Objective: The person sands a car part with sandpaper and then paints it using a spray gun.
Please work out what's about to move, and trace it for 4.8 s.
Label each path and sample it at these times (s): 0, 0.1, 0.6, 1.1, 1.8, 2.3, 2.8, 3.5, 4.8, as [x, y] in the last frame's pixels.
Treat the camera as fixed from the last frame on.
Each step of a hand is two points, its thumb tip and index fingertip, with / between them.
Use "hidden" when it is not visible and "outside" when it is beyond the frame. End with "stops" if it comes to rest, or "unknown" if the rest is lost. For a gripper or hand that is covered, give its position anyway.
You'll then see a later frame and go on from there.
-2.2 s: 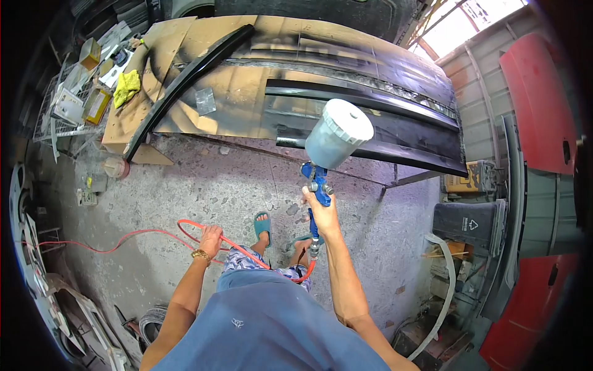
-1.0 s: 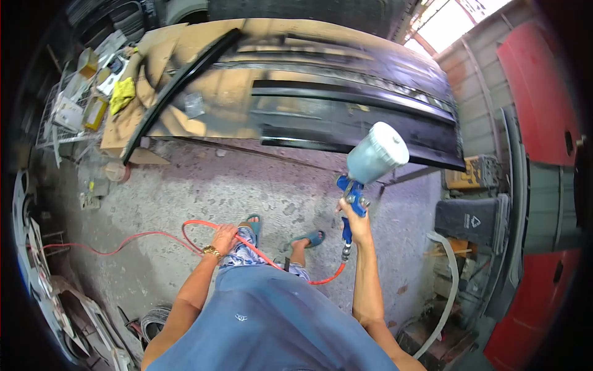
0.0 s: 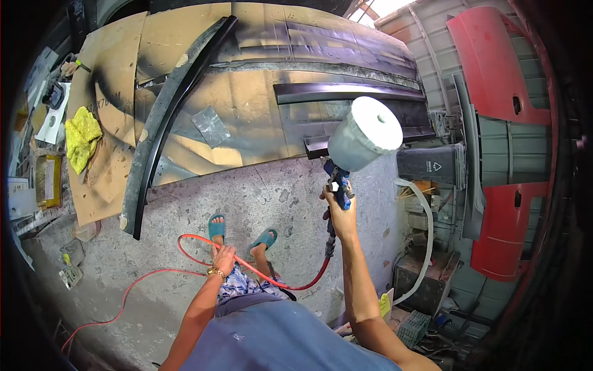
blue spray gun with paint cup: [343, 170] [340, 169] [405, 204] [408, 198] [420, 177] [436, 159] [450, 154] [463, 150] [453, 145]
red air hose: [233, 256] [233, 256] [264, 257] [292, 250] [310, 236] [327, 230] [354, 217] [386, 204] [383, 206]
left hand: [234, 258]/[233, 253] [234, 259]/[234, 254] [266, 263]/[264, 255] [293, 253]/[289, 251] [311, 239]/[308, 237] [329, 234]/[325, 231] [356, 221]/[352, 217] [388, 206]/[384, 203] [386, 209]/[382, 205]
right hand: [325, 190]/[331, 186] [325, 191]/[330, 188] [392, 224]/[389, 223] [401, 211]/[398, 212] [417, 190]/[415, 193] [432, 172]/[430, 174] [445, 163]/[444, 165] [457, 156]/[456, 157] [450, 153]/[449, 154]

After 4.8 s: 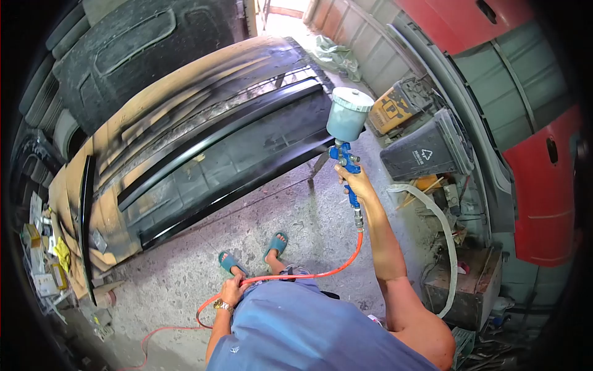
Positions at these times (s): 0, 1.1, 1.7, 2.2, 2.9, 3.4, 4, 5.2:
blue spray gun with paint cup: [343, 146] [212, 216] [156, 240] [229, 212] [138, 263] [137, 255] [137, 275] [365, 140]
red air hose: [244, 282] [198, 300] [185, 308] [187, 306] [157, 315] [152, 314] [161, 313] [244, 265]
left hand: [250, 285]/[242, 280] [204, 302]/[197, 299] [189, 309]/[184, 306] [190, 308]/[185, 306] [161, 318]/[156, 313] [155, 317]/[152, 312] [163, 317]/[160, 311] [249, 268]/[241, 265]
right hand: [336, 166]/[339, 169] [213, 241]/[220, 240] [162, 262]/[169, 257] [223, 234]/[230, 233] [142, 282]/[147, 284] [140, 276]/[146, 275] [141, 294]/[147, 292] [353, 156]/[356, 161]

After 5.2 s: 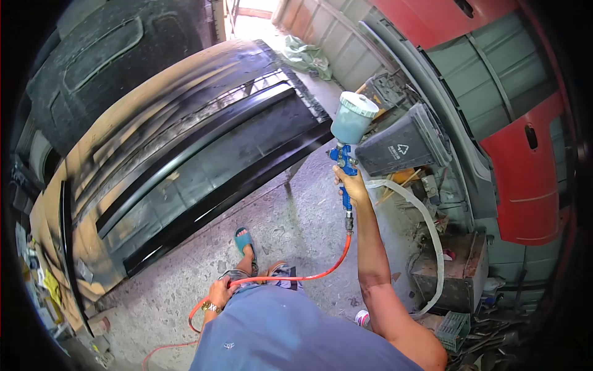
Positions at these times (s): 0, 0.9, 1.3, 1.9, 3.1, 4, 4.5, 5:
blue spray gun with paint cup: [345, 147] [317, 168] [342, 155] [362, 137] [335, 97] [239, 153] [188, 189] [135, 229]
red air hose: [233, 283] [271, 278] [271, 288] [229, 304] [214, 304] [161, 325] [144, 335] [129, 339]
left hand: [238, 286]/[230, 283] [280, 277]/[271, 276] [279, 286]/[270, 287] [233, 308]/[225, 309] [213, 309]/[214, 314] [159, 326]/[160, 333] [140, 333]/[144, 342] [125, 337]/[128, 344]
right hand: [333, 165]/[337, 169] [325, 188]/[327, 190] [340, 176]/[340, 174] [353, 162]/[351, 160] [327, 109]/[328, 112] [231, 174]/[237, 179] [183, 211]/[189, 211] [136, 248]/[142, 249]

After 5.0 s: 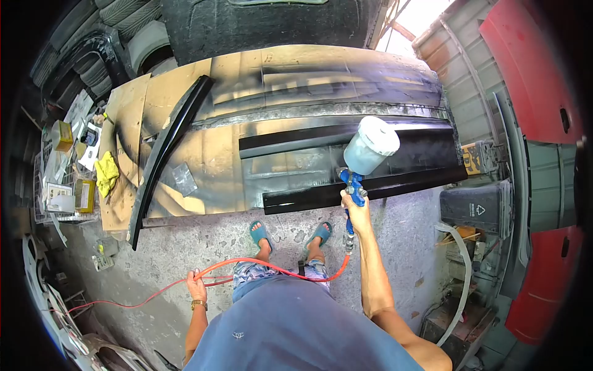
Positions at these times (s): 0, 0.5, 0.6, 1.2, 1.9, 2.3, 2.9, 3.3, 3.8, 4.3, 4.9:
blue spray gun with paint cup: [355, 175] [294, 181] [281, 181] [316, 168] [239, 197] [209, 162] [224, 179] [293, 170] [388, 161] [438, 149] [472, 144]
red air hose: [201, 274] [187, 275] [185, 277] [186, 280] [163, 283] [159, 276] [160, 272] [175, 283] [214, 277] [255, 266] [333, 255]
left hand: [197, 270]/[196, 279] [186, 271]/[185, 280] [184, 271]/[183, 280] [185, 276]/[185, 284] [164, 281]/[163, 285] [160, 278]/[161, 283] [159, 271]/[160, 276] [171, 282]/[172, 287] [206, 276]/[206, 280] [248, 264]/[245, 270] [322, 255]/[318, 261]
right hand: [342, 192]/[347, 195] [287, 199]/[294, 198] [275, 201]/[282, 200] [303, 187]/[310, 187] [227, 216]/[234, 215] [200, 179]/[206, 179] [213, 198]/[216, 202] [278, 191]/[282, 199] [372, 178]/[375, 181] [428, 161]/[428, 164] [466, 154]/[466, 155]

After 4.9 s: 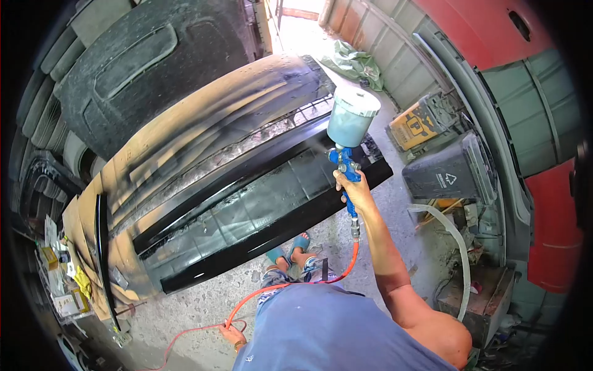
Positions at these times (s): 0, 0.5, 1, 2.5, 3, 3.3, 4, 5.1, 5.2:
blue spray gun with paint cup: [344, 150] [389, 121] [401, 108] [452, 153] [414, 197] [413, 206] [434, 228] [435, 278] [449, 277]
red air hose: [231, 317] [268, 303] [313, 289] [305, 259] [275, 288] stops
left hand: [224, 318]/[225, 322] [271, 298]/[270, 304] [320, 281]/[319, 288] [290, 269]/[282, 266] [303, 308]/[304, 311] [323, 339]/[327, 338] outside outside [358, 354]/[360, 330]
right hand: [334, 173]/[337, 174] [385, 139]/[386, 142] [408, 122]/[407, 125] [446, 172]/[439, 169] [386, 219]/[373, 210] [402, 228]/[391, 220] [422, 247]/[420, 239] [412, 289]/[414, 274] [423, 290]/[428, 269]

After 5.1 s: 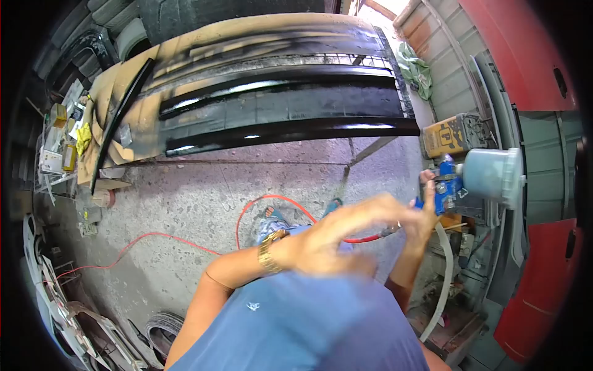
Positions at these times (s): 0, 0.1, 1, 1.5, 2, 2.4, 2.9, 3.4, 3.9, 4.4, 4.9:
blue spray gun with paint cup: [454, 178] [469, 164] [444, 74] [421, 65] [418, 59] [399, 54] [328, 43] [247, 51] [178, 69] [150, 80] [202, 67]
red air hose: [273, 196] [273, 196] [219, 231] [233, 223] [238, 222] [221, 223] [177, 218] [157, 230] [151, 250] [151, 257] [154, 246]
left hand: [380, 271]/[415, 222] [367, 232]/[379, 193] [218, 236]/[211, 232] [229, 220]/[223, 223] [233, 221]/[230, 228] [216, 222]/[216, 231] [171, 215]/[172, 223] [151, 224]/[152, 230] [144, 247]/[146, 250] [143, 254]/[145, 259] [147, 243]/[148, 245]
right hand: [432, 181]/[433, 173] [446, 168]/[450, 158] [435, 87]/[434, 89] [415, 77]/[416, 80] [412, 69]/[414, 71] [392, 66]/[395, 67] [319, 58]/[325, 59] [240, 69]/[246, 68] [176, 85]/[182, 83] [147, 94]/[153, 94] [198, 83]/[203, 82]

